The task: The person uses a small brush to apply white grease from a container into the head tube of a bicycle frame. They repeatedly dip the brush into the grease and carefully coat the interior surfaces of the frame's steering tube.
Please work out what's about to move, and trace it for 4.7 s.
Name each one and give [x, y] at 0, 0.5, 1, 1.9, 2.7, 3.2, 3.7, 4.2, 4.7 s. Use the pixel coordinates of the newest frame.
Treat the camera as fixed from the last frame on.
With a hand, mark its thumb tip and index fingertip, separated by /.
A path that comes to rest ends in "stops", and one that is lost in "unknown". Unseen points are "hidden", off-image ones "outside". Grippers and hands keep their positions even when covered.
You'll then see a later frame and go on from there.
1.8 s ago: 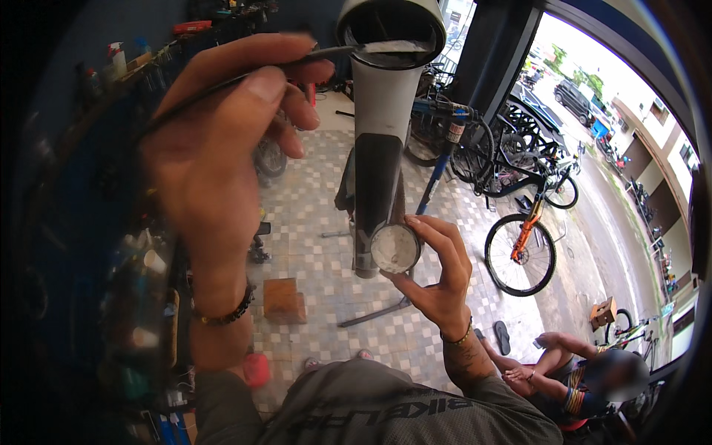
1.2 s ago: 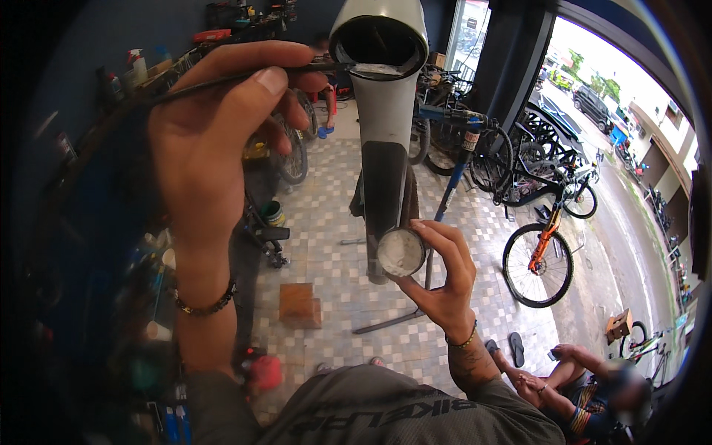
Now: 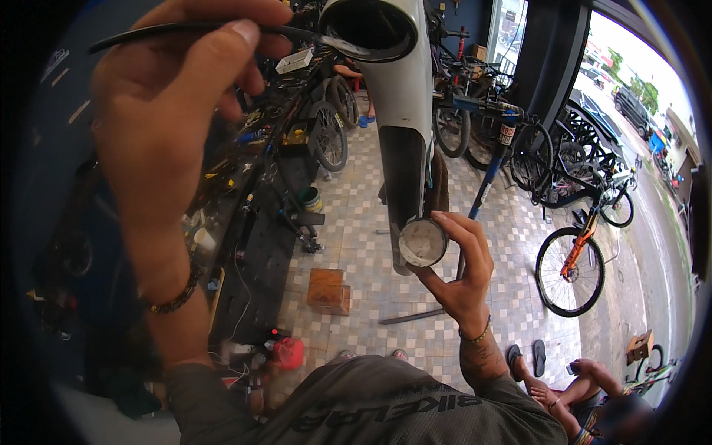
thin black-handled brush: [222, 26] [251, 36] [220, 34] [334, 253] [368, 256] [263, 80] [294, 64] [337, 82] [330, 68]
small round tub of white grease: [422, 243] [425, 241] [433, 245] [454, 231] [455, 244] [497, 237] stops
left hand: [234, 31]/[270, 19] [281, 48]/[316, 33] [218, 40]/[260, 16] [334, 250]/[352, 236] [379, 257]/[401, 242] [256, 80]/[279, 55] [283, 60]/[310, 39] [306, 98]/[331, 74] [300, 84]/[331, 55]

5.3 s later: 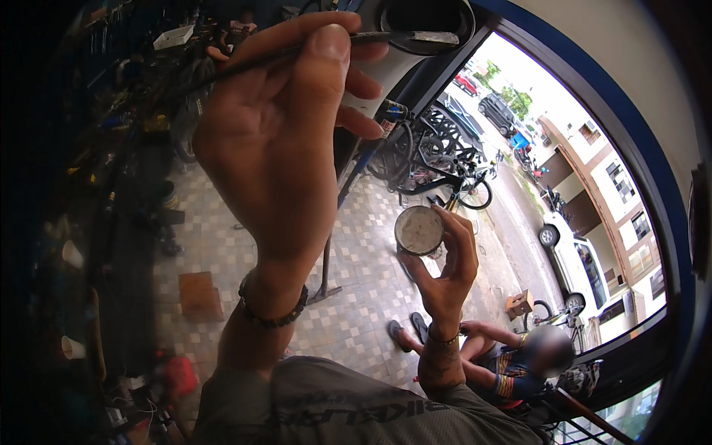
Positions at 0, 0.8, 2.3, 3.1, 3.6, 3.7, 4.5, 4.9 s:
thin black-handled brush: [309, 46] [325, 35] [328, 278] [384, 302] [404, 144] [400, 141] [419, 119] [421, 157]
small round tub of white grease: [419, 230] [420, 235] [351, 236] [395, 216] [378, 171] [374, 172] [368, 158] [369, 159]
left hand: [321, 38]/[335, 20] [285, 37]/[318, 21] [296, 324]/[338, 287] [400, 385]/[440, 360] [378, 199]/[426, 156] [368, 183]/[422, 141] [385, 165]/[442, 121] [395, 150]/[451, 108]
right hand: [398, 252]/[434, 209] [400, 257]/[436, 214] [334, 267]/[371, 206] [384, 247]/[400, 189] [389, 194]/[364, 153] [387, 194]/[361, 153] [381, 179]/[357, 141] [384, 180]/[359, 141]

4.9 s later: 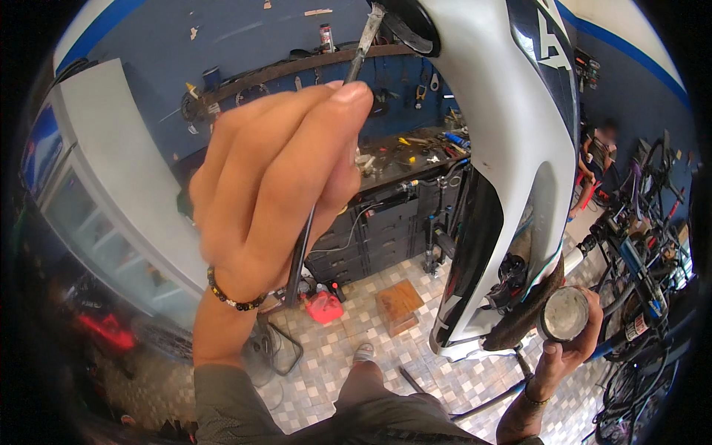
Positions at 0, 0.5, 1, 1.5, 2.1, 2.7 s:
thin black-handled brush: [332, 139] [305, 175] [321, 172] [322, 170] [245, 46] [347, 113]
small round tub of white grease: [565, 314] [559, 320] [558, 326] [554, 326] [555, 324] hidden
left hand: [322, 126]/[357, 86] [320, 118]/[341, 71] [332, 105]/[350, 62] [328, 99]/[341, 61] [285, 28]/[280, 6] [331, 119]/[360, 94]
right hand: [546, 345]/[580, 292] [541, 349]/[574, 298] [538, 356]/[573, 304] stops

